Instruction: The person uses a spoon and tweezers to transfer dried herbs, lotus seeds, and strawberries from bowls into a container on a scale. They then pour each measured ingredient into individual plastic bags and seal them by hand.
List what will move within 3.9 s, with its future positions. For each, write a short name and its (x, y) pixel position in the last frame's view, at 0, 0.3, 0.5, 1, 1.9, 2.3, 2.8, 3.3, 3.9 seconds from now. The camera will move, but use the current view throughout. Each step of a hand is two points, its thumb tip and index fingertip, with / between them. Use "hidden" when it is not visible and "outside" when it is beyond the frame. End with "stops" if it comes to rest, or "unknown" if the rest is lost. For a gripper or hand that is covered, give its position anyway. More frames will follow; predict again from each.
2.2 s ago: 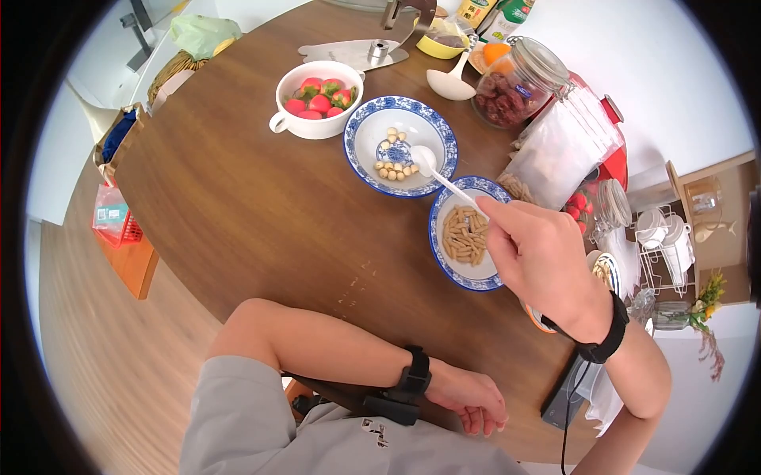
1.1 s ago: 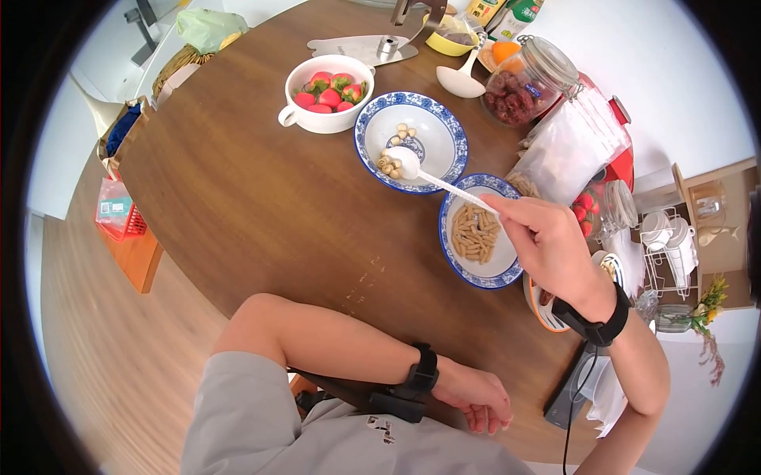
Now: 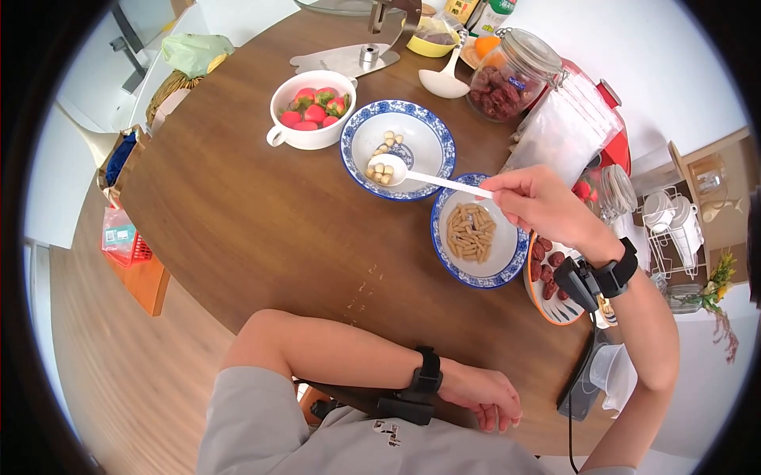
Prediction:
white long-handled plastic spoon: (442, 182) (436, 177) (434, 175) (514, 197) (617, 404) (615, 396) (645, 388) (592, 263) (598, 285)
spoonful of lotus seeds: (379, 173) (373, 165) (371, 162) (448, 165) (622, 375) (618, 368) (607, 366) stops
right hand: (498, 198)/(477, 199) (487, 196)/(473, 201) (485, 195)/(471, 200) (575, 240)/(557, 238) (617, 435)/(612, 430) (617, 427)/(614, 421) (642, 423)/(648, 418) (632, 314)/(641, 314) (604, 327)/(613, 329)

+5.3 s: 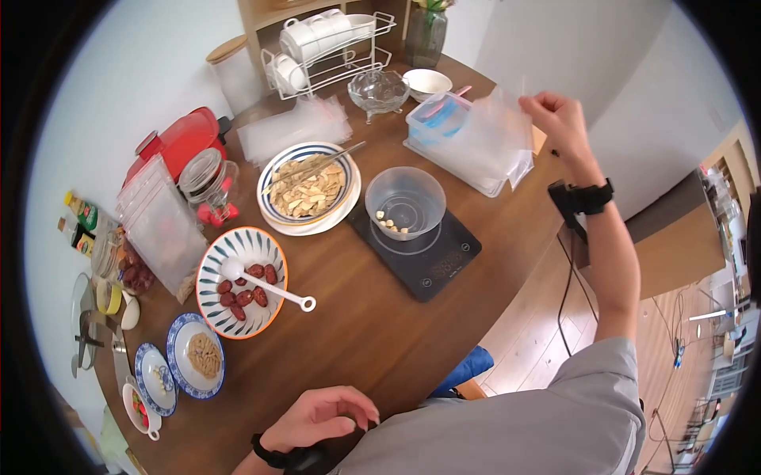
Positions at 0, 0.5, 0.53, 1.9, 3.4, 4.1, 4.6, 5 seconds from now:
clear plastic cup: (404, 204) (404, 204) (404, 204) (404, 204) (384, 246) (412, 204) stops
clear zip bag: (490, 131) (379, 295) (379, 301) (384, 361) (386, 322) (342, 285) (336, 281) (342, 280)
spoonful of lotus seeds: (389, 223) (389, 223) (389, 223) (389, 223) (397, 272) (346, 296) (346, 294) (352, 293)
left hand: (353, 424)/(370, 406) (470, 385)/(328, 277) (466, 386)/(316, 272) (389, 406)/(388, 263) (413, 345)/(383, 253) (395, 345)/(296, 217) (390, 339)/(278, 214) (396, 337)/(266, 223)
right hand: (524, 101)/(528, 118) (387, 324)/(445, 328) (384, 337)/(442, 339) (470, 169)/(477, 179) (464, 276)/(495, 286) (449, 193)/(453, 218) (466, 240)/(486, 244) (413, 339)/(422, 258)

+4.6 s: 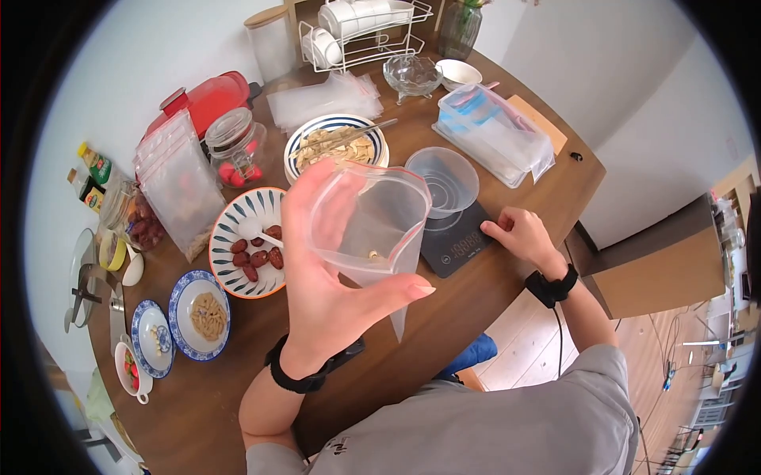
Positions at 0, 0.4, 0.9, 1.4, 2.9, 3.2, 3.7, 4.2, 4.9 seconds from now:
clear zip bag: (375, 235) (377, 236) (460, 165) (489, 191) (375, 326) (329, 395) (180, 364) (129, 238) (137, 212)
spoonful of lotus seeds: (375, 255) (373, 260) (372, 264) hidden hidden hidden hidden (141, 312) (144, 266)
left hand: (431, 291)/(331, 156) (435, 291)/(315, 165) (417, 278)/(354, 178) (418, 275)/(425, 267) (347, 322)/(348, 316) (305, 399)/(300, 392) (124, 390)/(128, 368) (65, 266)/(76, 250) (84, 230)/(97, 221)
right hand: (487, 224)/(505, 231) (438, 306)/(454, 227) (465, 235)/(444, 229) (467, 247)/(462, 236) (429, 327)/(445, 322) (344, 394)/(359, 387) (156, 353)/(156, 349) (91, 214)/(109, 186) (119, 176)/(140, 148)

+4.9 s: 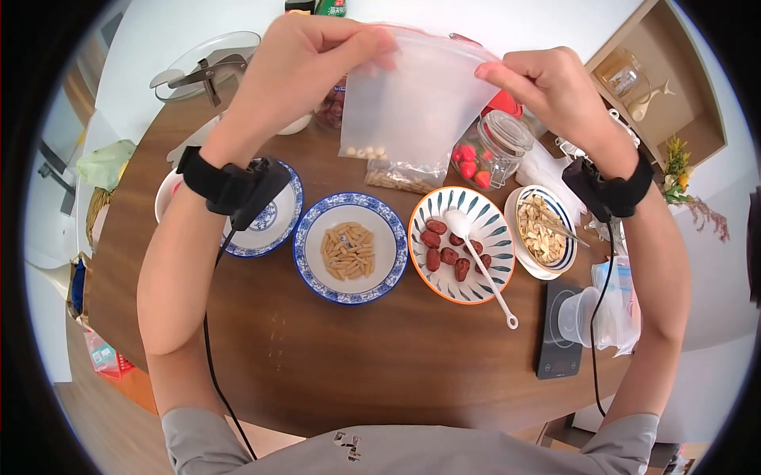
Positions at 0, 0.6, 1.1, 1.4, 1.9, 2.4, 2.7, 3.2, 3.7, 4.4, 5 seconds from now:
white long-handled plastic spoon: (485, 271) (485, 271) (485, 271) (485, 271) (485, 271) (485, 271) (485, 271) (492, 257) (595, 289) (617, 377) (559, 378)
clear zip bag: (408, 101) (414, 131) (417, 130) (418, 124) (422, 108) (416, 131) stops
white two-handled bowl: (169, 196) (169, 196) (169, 196) (169, 196) (169, 196) (169, 196) (169, 196) (187, 199) (156, 183) (549, 344) (545, 331)
spoonful of lotus seeds: (366, 152) (383, 184) hidden hidden hidden (395, 180) stops
left hand: (384, 41)/(387, 54) (382, 83)/(369, 85) (407, 198)/(392, 193) (414, 189)/(402, 179) (400, 195)/(402, 190) (216, 183)/(212, 157) (153, 225)/(146, 219) (163, 228)/(173, 242) (130, 226)/(144, 236) (495, 370)/(496, 371) (502, 359)/(498, 357)
right hand: (484, 72)/(513, 84) (433, 80)/(436, 81) (427, 102)/(431, 75) (433, 86)/(438, 67) (399, 125)/(401, 138) (414, 160)/(418, 159) (483, 237)/(511, 221) (527, 304)/(525, 278) (618, 331)/(615, 324) (634, 444)/(637, 420) (575, 427)/(580, 416)

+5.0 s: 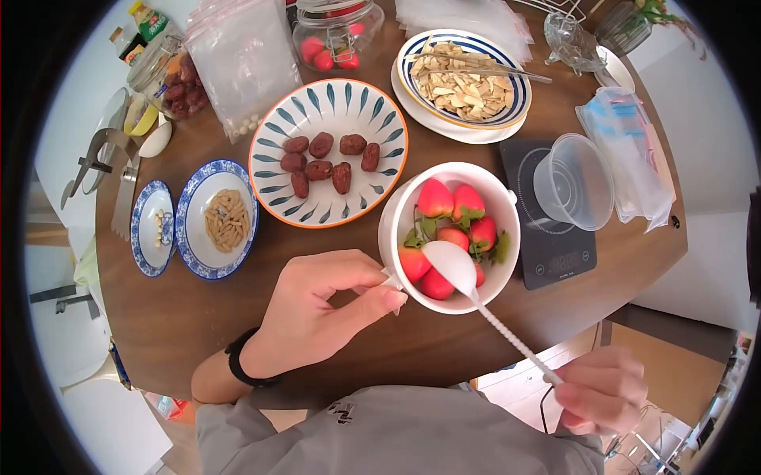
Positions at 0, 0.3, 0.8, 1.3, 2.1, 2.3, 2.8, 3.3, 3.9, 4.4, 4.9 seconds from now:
white long-handled plastic spoon: (499, 325) (495, 327) (518, 279) (631, 226) (532, 334) (530, 325) (547, 260) (632, 232) (560, 303) (515, 280) (522, 256)
white two-handled bowl: (452, 239) (450, 241) (451, 247) (449, 237) (454, 249) (454, 252) (453, 248) (456, 253) stops
strawberry: (411, 262) (408, 266) (427, 262) (587, 174) (579, 203) stops
strawberry: (436, 285) (435, 287) (445, 288) (440, 274) (439, 287) (437, 295) (461, 245) (582, 178) (560, 208) stops
strawberry: (435, 199) (434, 199) (435, 208) (429, 198) (439, 208) (438, 211) (438, 209) (440, 212) (443, 216) (419, 241) (440, 231)
strawberry: (467, 204) (466, 207) (466, 214) (460, 204) (469, 214) (468, 218) (467, 214) (467, 218) (468, 223) (469, 220) (470, 216)
right hand: (547, 412)/(556, 392) (543, 405)/(552, 384) (610, 288)/(577, 279) (676, 284)/(662, 263) (598, 386)/(592, 365) (602, 352)/(582, 334) (622, 263)/(598, 259) (669, 280)/(659, 260) (609, 392)/(617, 352) (587, 318)/(571, 294) (606, 272)/(580, 261)

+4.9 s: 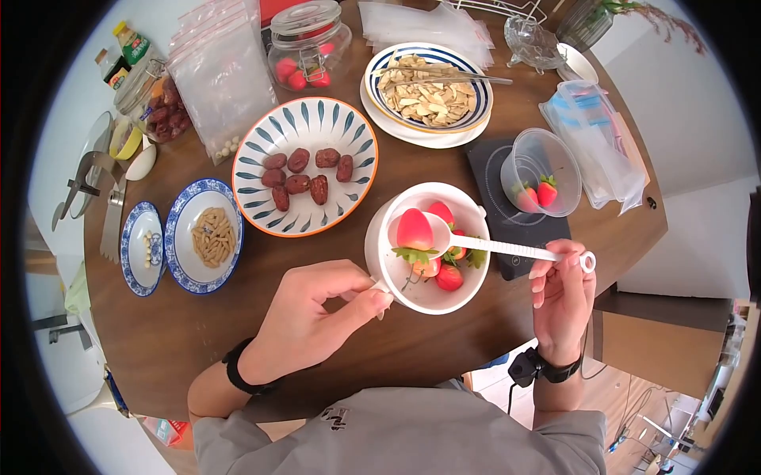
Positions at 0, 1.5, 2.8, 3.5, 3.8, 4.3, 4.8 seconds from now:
white long-handled plastic spoon: (493, 247) (568, 267) (603, 213) (548, 205) (371, 198) (346, 182) (339, 189)
white two-handled bowl: (428, 248) (431, 248) (435, 253) (350, 268) (125, 303) (105, 313) (113, 293)
strawberry: (414, 232) (532, 163) (532, 163) hidden hidden hidden hidden
strawberry: (440, 214) (438, 218) (554, 167) (527, 172) (527, 172) hidden hidden
left hand: (382, 299)/(383, 299) (380, 299)/(380, 301) (383, 301)/(384, 305) (308, 336)/(324, 330) (134, 371)/(156, 370) (113, 345)/(123, 340) (121, 324)/(130, 319)
right hand: (577, 251)/(551, 244) (623, 330)/(619, 312) (646, 254)/(633, 238) (608, 271)/(596, 240) (423, 250)/(407, 216) (394, 222)/(376, 191) (404, 254)/(389, 176)

